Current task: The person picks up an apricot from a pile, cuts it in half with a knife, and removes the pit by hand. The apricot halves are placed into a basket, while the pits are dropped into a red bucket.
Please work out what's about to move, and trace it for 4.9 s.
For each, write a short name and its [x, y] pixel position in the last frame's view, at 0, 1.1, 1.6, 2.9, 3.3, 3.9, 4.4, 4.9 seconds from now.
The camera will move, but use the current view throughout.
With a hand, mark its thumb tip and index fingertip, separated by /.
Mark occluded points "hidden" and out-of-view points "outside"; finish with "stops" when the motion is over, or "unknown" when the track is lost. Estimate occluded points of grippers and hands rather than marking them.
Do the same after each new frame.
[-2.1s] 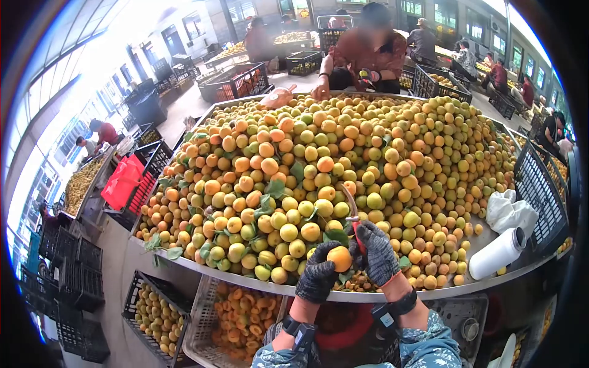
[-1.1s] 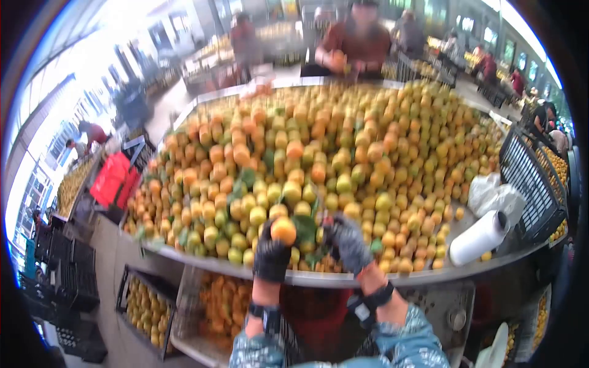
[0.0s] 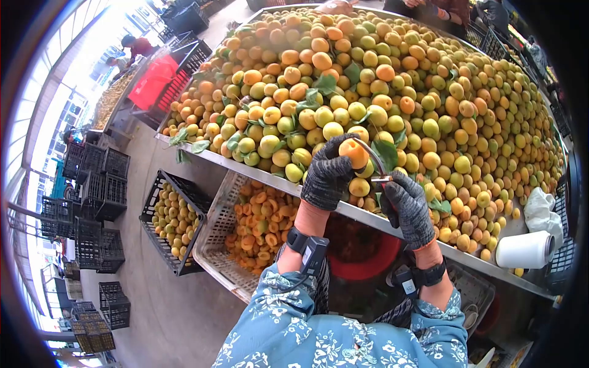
curved knife with red handle: [380, 172] [382, 166] [379, 161] [381, 165] [378, 166] [426, 157] [454, 149] [436, 153]
orange apricot: [353, 153] [370, 155] [373, 157] [378, 158] [377, 157] [372, 152] [383, 166] [405, 172]
left hand: [349, 160]/[354, 137] [361, 153]/[372, 140] [357, 151]/[372, 150] [369, 145]/[379, 145] [368, 142]/[387, 149] [359, 140]/[371, 143] [369, 153]/[396, 154] [405, 169]/[408, 168]
right hand: [388, 182]/[387, 189] [382, 178]/[378, 176] [381, 181]/[374, 179] [384, 182]/[388, 168] [380, 182]/[381, 172] [417, 179]/[412, 167] [438, 170]/[427, 155] [419, 176]/[417, 159]

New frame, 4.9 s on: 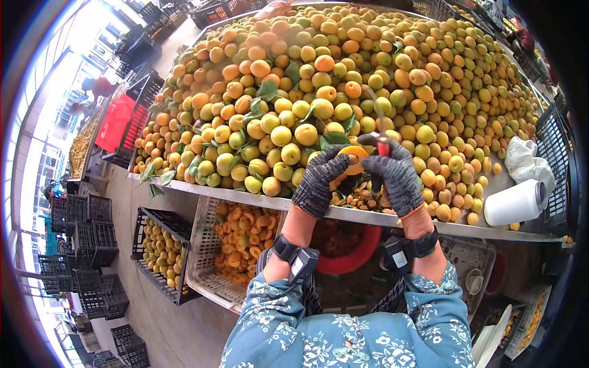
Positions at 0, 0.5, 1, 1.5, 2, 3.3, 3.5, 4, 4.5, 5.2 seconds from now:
curved knife with red handle: [381, 131] [461, 131] [447, 146] [399, 154] [439, 140] [431, 137] [432, 134] [445, 127] [368, 155] [422, 133]
orange apricot: [352, 159] [379, 183] [386, 189] [369, 187] [376, 188] [379, 188] [378, 188] [375, 176] [353, 167] [218, 219]
left hand: [351, 156]/[358, 154] [390, 200]/[387, 172] [397, 207]/[395, 182] [385, 207]/[388, 192] [383, 205]/[382, 185] [388, 207]/[388, 180] [386, 206]/[384, 179] [387, 188]/[379, 171] [367, 181]/[359, 163] [219, 211]/[218, 208]
right hand: [367, 159]/[363, 143] [437, 134]/[426, 137] [412, 154]/[407, 145] [370, 166]/[372, 161] [410, 145]/[403, 145] [402, 146]/[398, 143] [408, 140]/[404, 143] [429, 132]/[419, 136] [363, 164]/[366, 154] [411, 140]/[414, 138]

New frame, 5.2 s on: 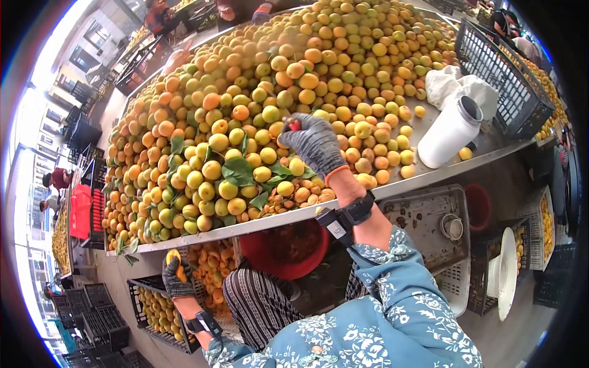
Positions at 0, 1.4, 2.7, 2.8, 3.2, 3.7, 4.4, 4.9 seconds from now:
curved knife with red handle: [292, 123] [227, 173] [228, 196] [222, 188] [232, 188] [230, 175] [229, 184] [229, 187]
yellow-green apricot: [279, 132] [219, 193] [205, 195] [211, 192] [219, 189] [226, 181] [235, 182] [231, 186]
left hand: [175, 258]/[175, 256] [226, 206]/[218, 181] [201, 201]/[207, 183] [207, 200]/[213, 181] [218, 192]/[220, 178] [226, 189]/[228, 174] [226, 182]/[236, 175] [219, 181]/[230, 175]
right hand: [281, 136]/[288, 132] [229, 184]/[232, 182] [236, 208]/[235, 203] [232, 202]/[231, 198] [240, 202]/[242, 197] [240, 195]/[240, 190] [241, 200]/[242, 191] [238, 202]/[237, 190]

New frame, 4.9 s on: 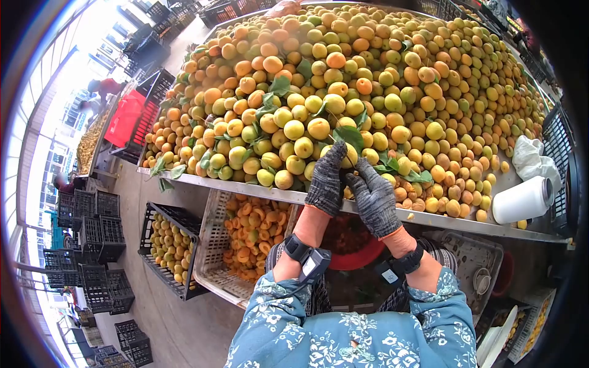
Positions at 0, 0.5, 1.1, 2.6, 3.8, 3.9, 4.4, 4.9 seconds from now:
curved knife with red handle: [346, 156] [353, 163] [392, 145] [446, 137] [368, 163] [365, 164] [405, 140] [471, 133]
yellow-green apricot: [346, 155] [345, 154] [377, 166] [394, 196] [350, 179] [348, 186] [354, 177] [224, 223]
left hand: [337, 144]/[347, 143] [331, 144]/[345, 145] [368, 159]/[367, 162] [405, 208]/[406, 207] [343, 148]/[363, 153] [340, 150]/[361, 155] [352, 159]/[358, 162] [216, 205]/[221, 211]
right hand: [352, 176]/[353, 163] [356, 181]/[354, 171] [376, 177]/[374, 157] [413, 152]/[412, 145] [363, 175]/[365, 161] [362, 173]/[365, 161] [387, 155]/[389, 151] [450, 133]/[451, 134]

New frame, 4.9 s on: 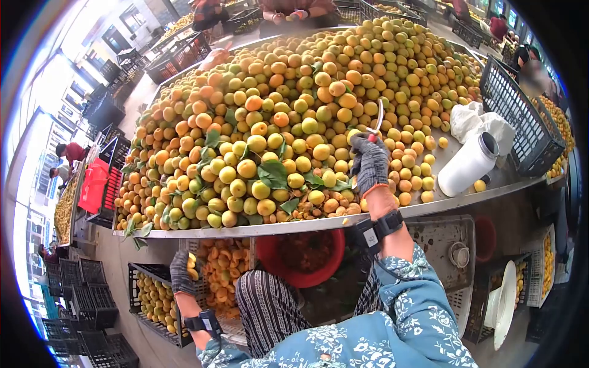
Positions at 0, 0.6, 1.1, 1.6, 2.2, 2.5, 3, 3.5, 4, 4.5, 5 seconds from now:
curved knife with red handle: [377, 127] [360, 97] [338, 99] [279, 168] [265, 197] [264, 193] [263, 184] [271, 181] [266, 172] [268, 181] [270, 193]
yellow-orange apricot: hidden hidden [320, 118] [249, 187] [238, 191] [246, 191] [252, 184] [264, 182] [268, 177] [271, 181] [268, 186]
left hand: [182, 251]/[187, 256] [306, 205]/[308, 198] [293, 183]/[282, 165] [256, 199]/[251, 174] [238, 196]/[241, 174] [246, 196]/[251, 180] [244, 184]/[255, 173] [256, 180]/[269, 172] [260, 178]/[274, 173] [259, 181]/[267, 172] [255, 179]/[266, 171]
right hand: [355, 136]/[357, 136] [350, 106]/[361, 95] [324, 119]/[326, 111] [278, 183]/[278, 173] [268, 205]/[267, 207] [269, 204]/[268, 204] [269, 200]/[267, 200] [277, 199]/[274, 190] [277, 195]/[274, 188] [277, 198]/[276, 193] [271, 204]/[271, 192]

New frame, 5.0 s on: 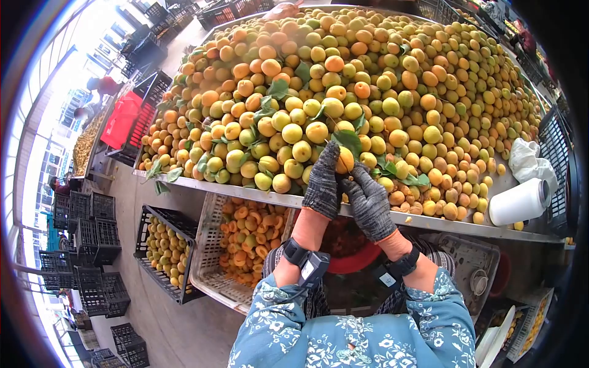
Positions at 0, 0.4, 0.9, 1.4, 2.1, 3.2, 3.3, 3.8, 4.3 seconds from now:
curved knife with red handle: [346, 168] [345, 168] [379, 153] [425, 142] [470, 139] [459, 142] [451, 133] [401, 143] [465, 123]
yellow-orange apricot: [342, 160] [339, 157] [371, 167] [343, 155] [385, 197] [385, 194] [376, 188] [332, 177] hidden
left hand: [331, 148]/[343, 142] [326, 145]/[341, 145] [365, 161]/[373, 153] [321, 144]/[347, 144] [389, 213]/[386, 171] [375, 172]/[386, 173] [367, 166]/[378, 168] [320, 154]/[338, 157] [214, 198]/[215, 193]
right hand: [345, 182]/[346, 168] [352, 180]/[344, 174] [366, 180]/[366, 152] [407, 165]/[394, 144] [446, 138]/[439, 137] [437, 137]/[432, 139] [422, 139]/[419, 138] [384, 168]/[383, 162] [446, 128]/[447, 129]

